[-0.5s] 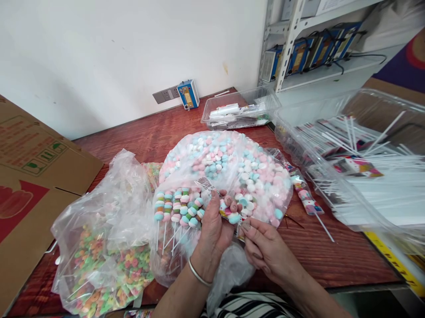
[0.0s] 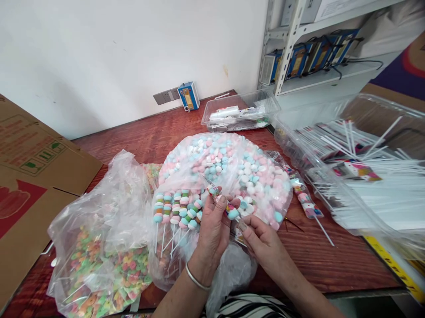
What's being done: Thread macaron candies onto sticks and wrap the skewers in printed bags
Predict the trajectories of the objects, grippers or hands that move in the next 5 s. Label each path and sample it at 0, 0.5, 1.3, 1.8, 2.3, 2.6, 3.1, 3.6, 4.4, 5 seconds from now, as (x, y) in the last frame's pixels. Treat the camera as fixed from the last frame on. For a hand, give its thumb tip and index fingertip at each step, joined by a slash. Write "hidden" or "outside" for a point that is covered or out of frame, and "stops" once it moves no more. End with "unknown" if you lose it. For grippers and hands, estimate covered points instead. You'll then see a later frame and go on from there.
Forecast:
pastel macaron candy skewer: (229, 210) (226, 208) (224, 214) (225, 215) (223, 216) (221, 208) (220, 216) (221, 206) (232, 200) (220, 216)
printed clear candy bag: (220, 199) (218, 198) (215, 203) (217, 205) (216, 209) (217, 204) (216, 213) (218, 203) (230, 196) (220, 216)
left hand: (226, 195)/(221, 190) (220, 195)/(220, 195) (214, 190)/(218, 192) (214, 192)/(223, 191) (212, 188)/(214, 185) (216, 191)/(221, 192) (207, 188)/(214, 191) (220, 191)/(224, 194) (234, 214)/(235, 212) (207, 188)/(209, 184)
right hand: (240, 224)/(240, 234) (243, 228)/(239, 240) (239, 234)/(238, 236) (242, 226)/(241, 238) (240, 233)/(235, 234) (237, 227)/(233, 227) (239, 229)/(237, 239) (238, 227)/(235, 231) (245, 221)/(241, 227) (239, 234)/(232, 234)

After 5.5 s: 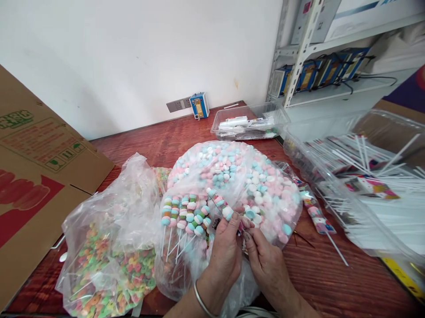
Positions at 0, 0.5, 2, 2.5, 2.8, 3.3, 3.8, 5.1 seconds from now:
pastel macaron candy skewer: (224, 208) (230, 206) (261, 226) (258, 221) (255, 221) (250, 212) (246, 208) (266, 273)
printed clear candy bag: (222, 206) (228, 203) (267, 224) (265, 218) (262, 217) (252, 206) (248, 203) (271, 282)
gold twist tie: hidden hidden (294, 232) (252, 224) (248, 230) (246, 227) (244, 225) hidden
left hand: (238, 212)/(242, 208) (244, 218)/(246, 211) (253, 231)/(255, 233) (243, 224)/(246, 222) (241, 226)/(249, 221) (246, 221)/(248, 222) (239, 221)/(244, 222) (270, 300)/(272, 246)
right hand: (248, 235)/(240, 231) (249, 230)/(242, 234) (302, 240)/(299, 245) (255, 236)/(254, 245) (251, 234)/(252, 244) (250, 226)/(248, 224) (250, 230)/(243, 228) (246, 240)/(248, 251)

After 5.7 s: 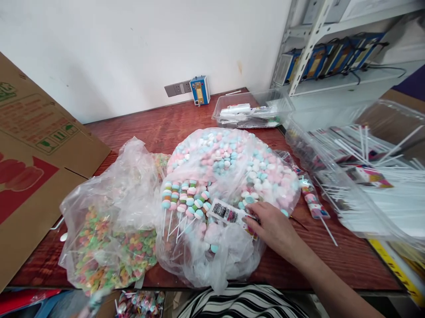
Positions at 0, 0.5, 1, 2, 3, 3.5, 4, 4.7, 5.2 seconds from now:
pastel macaron candy skewer: (197, 204) (197, 204) (197, 204) (197, 204) (196, 204) (204, 206) (230, 206) (236, 218) (236, 220)
printed clear candy bag: (230, 215) (232, 216) (222, 208) (216, 211) (138, 223) (149, 226) (184, 212) (188, 210) (197, 208)
spare printed candy bags: (232, 216) (234, 218) (244, 221) hidden (242, 221) stops
right hand: (248, 215)/(246, 210) (247, 204)/(239, 200) (243, 207)/(242, 209) (226, 215)/(221, 215) (195, 221)/(187, 221) (202, 233)/(199, 242) (252, 222)/(249, 222) (277, 241)/(269, 238) (272, 245)/(265, 243)

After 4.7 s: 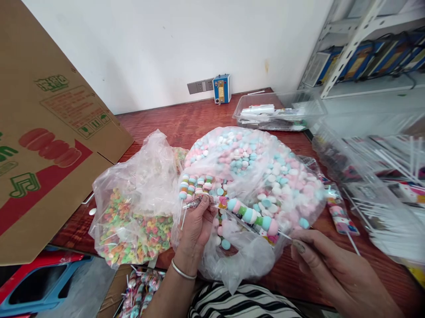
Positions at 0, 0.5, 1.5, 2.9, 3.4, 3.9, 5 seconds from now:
pastel macaron candy skewer: (252, 217) (252, 220) (239, 212) (241, 206) (241, 207) (242, 205) (246, 211)
printed clear candy bag: (205, 202) (214, 203) (219, 194) (226, 194) (224, 196) (228, 195) (229, 199)
left hand: (208, 196)/(204, 197) (217, 197)/(215, 198) (225, 186)/(226, 187) (230, 188)/(240, 197) (222, 183)/(226, 189) (231, 187)/(239, 195) (227, 185)/(234, 191)
right hand: (297, 247)/(289, 242) (291, 250)/(282, 247) (258, 243)/(254, 241) (254, 225)/(247, 228) (257, 229)/(252, 224) (253, 220)/(251, 231) (263, 226)/(263, 239)

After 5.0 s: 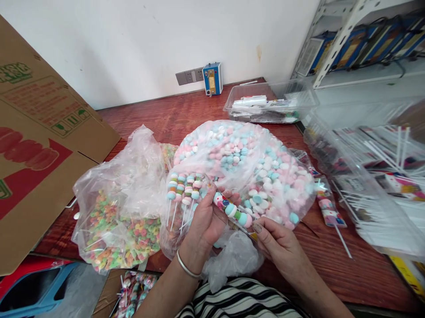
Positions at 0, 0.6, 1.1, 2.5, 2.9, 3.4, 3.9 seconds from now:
pastel macaron candy skewer: (234, 212) (233, 213) (236, 209) (231, 210) (226, 202) (230, 201) (227, 204)
left hand: (216, 184)/(223, 190) (218, 188)/(225, 191) (222, 186)/(228, 186) (206, 179)/(217, 180) (216, 181)/(225, 186) (220, 183)/(229, 188) (220, 183)/(222, 187)
right hand: (252, 225)/(252, 238) (255, 231)/(252, 224) (254, 228)/(248, 229) (256, 227)/(253, 242) (249, 229)/(244, 236) (249, 226)/(247, 234) (244, 236)/(237, 227)

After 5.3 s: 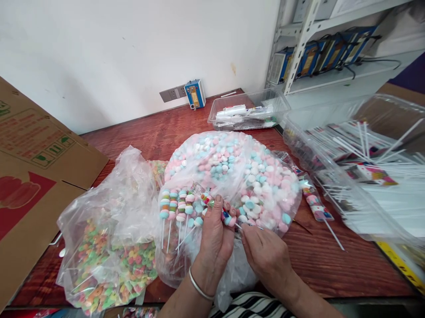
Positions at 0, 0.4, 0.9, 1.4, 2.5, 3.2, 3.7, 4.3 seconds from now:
pastel macaron candy skewer: (222, 213) (220, 217) (222, 212) (222, 216) (229, 215) (228, 206) (229, 209) (219, 194)
printed clear candy bag: (216, 207) (214, 210) (217, 205) (215, 208) (226, 212) (225, 202) (226, 207) (219, 194)
left hand: (222, 194)/(223, 204) (210, 191)/(211, 194) (217, 194)/(224, 199) (212, 191)/(216, 191) (220, 190)/(223, 191) (228, 191)/(232, 193) (226, 192)/(229, 192) (233, 199)/(237, 199)
right hand: (242, 232)/(240, 231) (242, 236)/(240, 243) (237, 229)/(239, 241) (249, 234)/(244, 229) (247, 229)/(246, 240) (249, 230)/(246, 242) (249, 227)/(248, 239) (245, 224)/(243, 235)

